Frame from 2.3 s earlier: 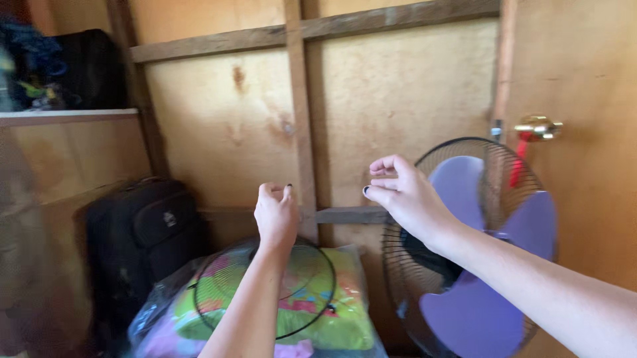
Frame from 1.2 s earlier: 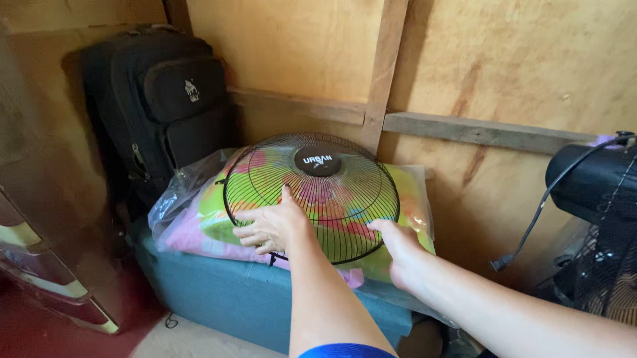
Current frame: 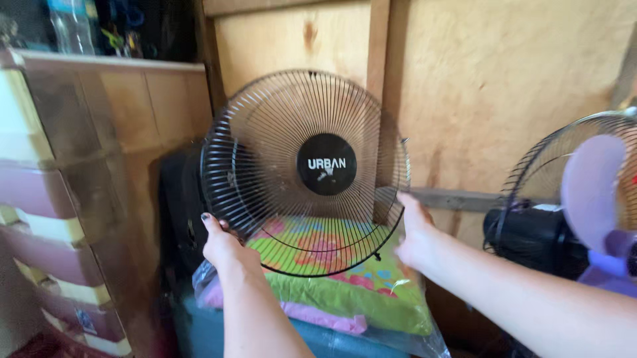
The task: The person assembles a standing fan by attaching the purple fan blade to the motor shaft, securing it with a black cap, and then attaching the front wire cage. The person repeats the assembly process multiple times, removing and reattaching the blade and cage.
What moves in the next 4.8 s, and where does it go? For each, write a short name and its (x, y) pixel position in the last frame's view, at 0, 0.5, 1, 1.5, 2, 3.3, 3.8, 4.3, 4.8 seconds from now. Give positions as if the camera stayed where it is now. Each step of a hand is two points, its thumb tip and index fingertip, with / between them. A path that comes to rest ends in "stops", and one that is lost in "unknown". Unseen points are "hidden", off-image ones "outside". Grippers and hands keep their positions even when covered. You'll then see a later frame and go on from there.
black wire front fan cage with URBAN logo: (309, 173) outside outside outside outside (631, 273) outside stops
left hand: (202, 215)/(223, 226) (228, 99)/(269, 116) (434, 106)/(453, 126) (494, 200)/(499, 214) (500, 216)/(503, 229) (500, 233)/(490, 232) (510, 222)/(496, 219) (497, 219)/(496, 220) (416, 211)/(479, 212)
right hand: (407, 194)/(407, 211) outside outside outside outside outside outside outside outside

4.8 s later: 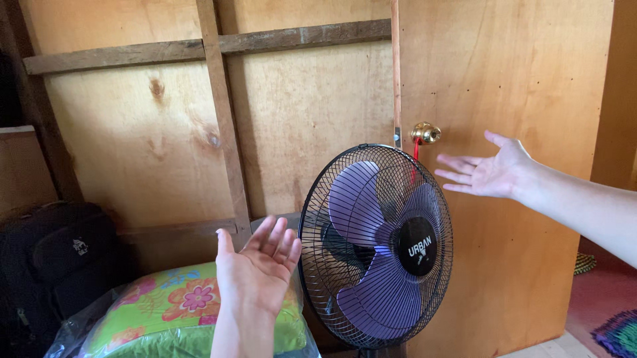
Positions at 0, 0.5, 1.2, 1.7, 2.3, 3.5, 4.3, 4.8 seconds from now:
black wire front fan cage with URBAN logo: (383, 247) (383, 247) (383, 247) (383, 247) (372, 222) (376, 225) (382, 239) (382, 239)
left hand: (222, 231)/(272, 222) (237, 219)/(293, 198) (280, 203)/(281, 202) (333, 231)/(278, 234) (349, 230)/(296, 215) (286, 236)/(306, 232) (289, 237)/(275, 228) (298, 188)/(306, 179)
right hand: (487, 133)/(453, 163) (467, 141)/(425, 162) (469, 151)/(449, 169) (435, 164)/(445, 179) (422, 164)/(417, 183) (423, 168)/(417, 178) (433, 168)/(435, 185) (458, 136)/(442, 173)

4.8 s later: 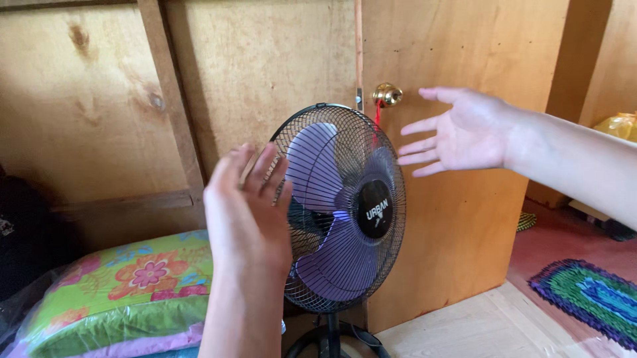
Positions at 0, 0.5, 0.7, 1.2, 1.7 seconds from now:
left hand: (234, 153)/(249, 144) (124, 219)/(223, 160) (185, 185)/(214, 175) (252, 226)/(254, 254) (249, 205)/(236, 228)
right hand: (421, 94)/(404, 137) (484, 116)/(448, 144) (480, 124)/(453, 142) (411, 141)/(424, 137) (351, 166)/(337, 101)

